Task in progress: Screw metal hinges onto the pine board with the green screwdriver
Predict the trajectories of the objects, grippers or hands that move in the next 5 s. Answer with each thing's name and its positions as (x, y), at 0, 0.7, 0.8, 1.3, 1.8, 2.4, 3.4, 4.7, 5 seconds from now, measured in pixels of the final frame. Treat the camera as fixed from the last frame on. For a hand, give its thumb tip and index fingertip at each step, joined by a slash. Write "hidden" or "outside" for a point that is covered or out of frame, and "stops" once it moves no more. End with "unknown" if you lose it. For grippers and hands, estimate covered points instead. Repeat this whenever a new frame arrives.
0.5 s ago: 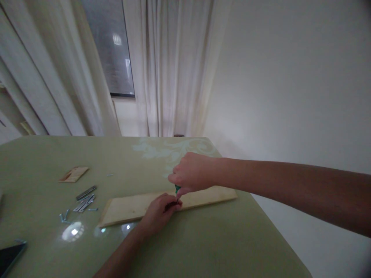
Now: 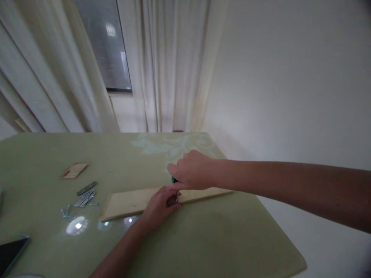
green screwdriver: (174, 181) (177, 183) (177, 183) (176, 177) (185, 177) (184, 175) (184, 178) (185, 182) (182, 183)
right hand: (168, 188)/(175, 173) (176, 189)/(167, 179) (174, 191)/(168, 184) (171, 186)/(165, 169) (180, 183)/(178, 172) (178, 182)/(175, 168) (181, 184)/(180, 171) (180, 194)/(178, 174) (182, 188)/(176, 176)

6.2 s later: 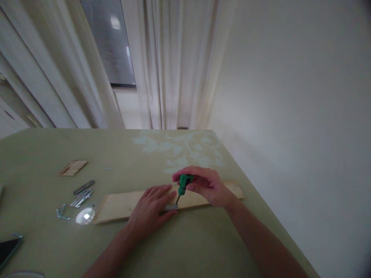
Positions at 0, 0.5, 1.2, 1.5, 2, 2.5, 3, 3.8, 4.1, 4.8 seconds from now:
green screwdriver: (183, 186) (183, 187) (182, 187) (181, 187) (181, 188) (178, 192) (180, 199) (172, 199) (182, 193) (178, 192)
right hand: (188, 189)/(180, 173) (186, 193)/(180, 176) (190, 188)/(182, 175) (189, 189)/(182, 176) (183, 194)/(178, 178) (178, 198)/(178, 188) (184, 200)/(180, 190) (173, 198)/(170, 192) (178, 199)/(188, 185) (185, 192)/(170, 182)

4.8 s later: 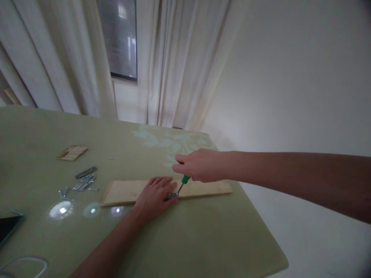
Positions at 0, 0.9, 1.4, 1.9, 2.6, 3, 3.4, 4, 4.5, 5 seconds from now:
left hand: (174, 199)/(177, 186) (178, 192)/(179, 195) (179, 192)/(180, 194) (179, 191)/(180, 194) (178, 191)/(179, 194) (180, 191)/(181, 195) stops
right hand: (191, 180)/(178, 171) (183, 184)/(176, 175) (185, 182)/(182, 172) (183, 182)/(182, 178) (184, 183)/(184, 185) (192, 187)/(190, 176) (185, 181)/(192, 179) (182, 179)/(188, 170) (185, 184)/(196, 176) (184, 179)/(196, 176)

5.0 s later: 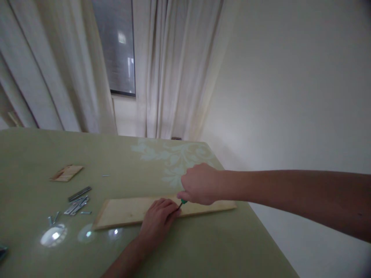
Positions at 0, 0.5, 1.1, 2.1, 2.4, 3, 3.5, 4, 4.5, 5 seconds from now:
green screwdriver: (184, 200) (184, 201) (182, 203) (184, 196) (184, 195) (181, 199) (180, 202) (179, 202) (180, 194) (177, 192)
right hand: (179, 196)/(193, 192) (180, 194)/(191, 194) (178, 200)/(188, 193) (178, 189)/(191, 185) (189, 199)/(187, 188) (182, 202)/(186, 190) (183, 203)/(183, 194) (180, 199)/(179, 196) (181, 196)/(180, 195) (179, 197)/(177, 186)

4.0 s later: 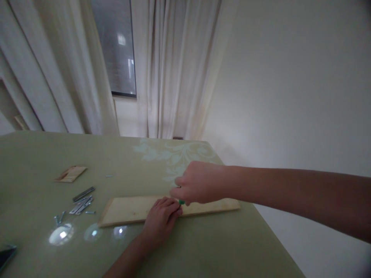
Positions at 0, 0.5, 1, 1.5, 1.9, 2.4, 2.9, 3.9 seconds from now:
green screwdriver: (181, 202) (182, 193) (179, 192) (180, 197) (180, 190) (187, 190) (185, 188) (186, 194)
right hand: (183, 198)/(181, 196) (183, 195)/(182, 195) (181, 196)/(179, 186) (180, 204)/(171, 201) (174, 197)/(163, 185) (185, 194)/(176, 174) (183, 187)/(175, 174) (190, 194)/(179, 181)

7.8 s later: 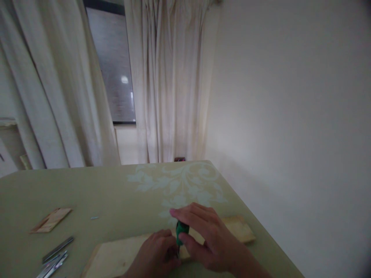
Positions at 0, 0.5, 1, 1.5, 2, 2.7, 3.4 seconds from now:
right hand: (178, 240)/(169, 217) (181, 234)/(169, 215) (177, 248)/(165, 226) (180, 242)/(168, 220) (182, 239)/(172, 217) (178, 246)/(176, 226) (179, 239)/(175, 217)

